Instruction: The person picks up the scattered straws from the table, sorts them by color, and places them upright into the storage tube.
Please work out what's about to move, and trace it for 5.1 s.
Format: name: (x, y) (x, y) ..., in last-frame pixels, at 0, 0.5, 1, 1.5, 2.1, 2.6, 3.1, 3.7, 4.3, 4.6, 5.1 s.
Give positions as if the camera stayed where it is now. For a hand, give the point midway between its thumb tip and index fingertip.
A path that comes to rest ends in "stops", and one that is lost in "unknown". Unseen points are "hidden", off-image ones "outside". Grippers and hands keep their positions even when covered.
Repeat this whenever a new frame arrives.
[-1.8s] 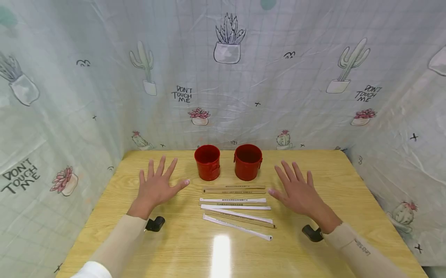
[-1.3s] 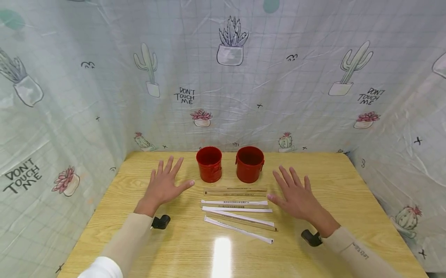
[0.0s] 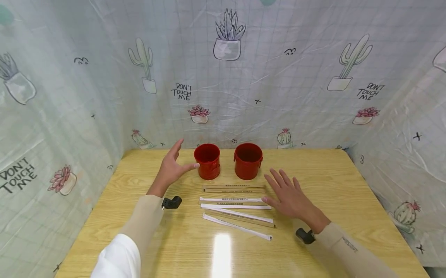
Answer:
left hand: (189, 150) (195, 143) (200, 143) (200, 143) (200, 143) (199, 143) (198, 143) (200, 146) (200, 148) stops
right hand: (264, 187) (262, 188) (260, 189) (260, 191) (260, 195) (260, 196) (260, 197) (260, 196) (261, 198) (261, 198) (260, 194)

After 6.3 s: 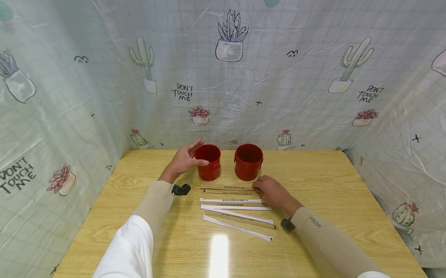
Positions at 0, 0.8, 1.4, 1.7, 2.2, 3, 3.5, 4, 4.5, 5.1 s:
brown paper-wrapped straw: (231, 188) (231, 195) (232, 193) (233, 179) (233, 167) (229, 146) (227, 141) (222, 131) (222, 127) (217, 123)
right hand: (254, 191) (260, 197) (258, 193) (254, 190) (247, 188) (234, 177) (229, 169) (223, 160) (221, 155) (216, 150)

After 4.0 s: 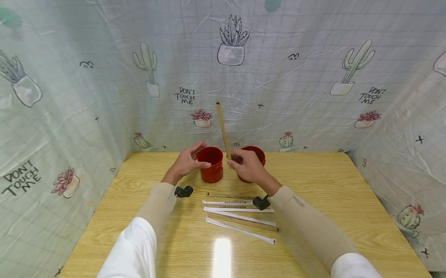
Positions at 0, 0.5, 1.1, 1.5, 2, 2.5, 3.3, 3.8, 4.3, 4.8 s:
brown paper-wrapped straw: (224, 133) (224, 129) (219, 125) (220, 129) (219, 133) (221, 135) (221, 152) (220, 160) stops
right hand: (225, 162) (223, 157) (218, 152) (216, 152) (216, 154) (215, 156) (216, 156) (224, 159) (234, 169) (247, 180)

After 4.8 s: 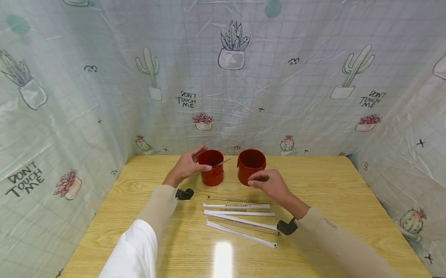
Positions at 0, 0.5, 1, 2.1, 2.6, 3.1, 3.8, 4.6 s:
brown paper-wrapped straw: (239, 199) (239, 199) (239, 199) (239, 199) (239, 198) (238, 197) (235, 187) (236, 171)
right hand: (247, 183) (258, 192) (258, 197) (256, 203) (257, 203) (256, 202) (255, 197) (251, 189)

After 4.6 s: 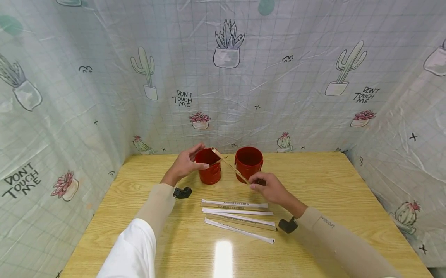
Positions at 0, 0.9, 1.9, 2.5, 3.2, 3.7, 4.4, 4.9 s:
brown paper-wrapped straw: (233, 168) (238, 152) (230, 146) (229, 138) (227, 134) (225, 141) (222, 156) (222, 157)
right hand: (249, 186) (238, 178) (222, 171) (218, 162) (216, 154) (215, 158) (216, 163) (230, 180)

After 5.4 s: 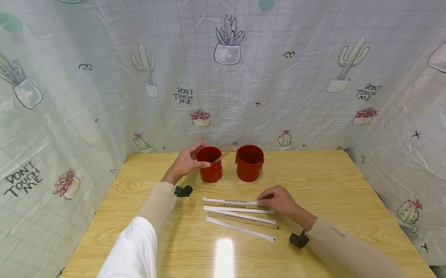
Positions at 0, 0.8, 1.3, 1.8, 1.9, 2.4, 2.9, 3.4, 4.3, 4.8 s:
brown paper-wrapped straw: (236, 206) (235, 201) (233, 205) (232, 190) (233, 188) (231, 170) (234, 156) (236, 144) (232, 132) (233, 133)
right hand: (256, 202) (255, 207) (255, 207) (256, 201) (255, 200) (248, 192) (238, 182) (230, 174) (220, 159) (218, 154)

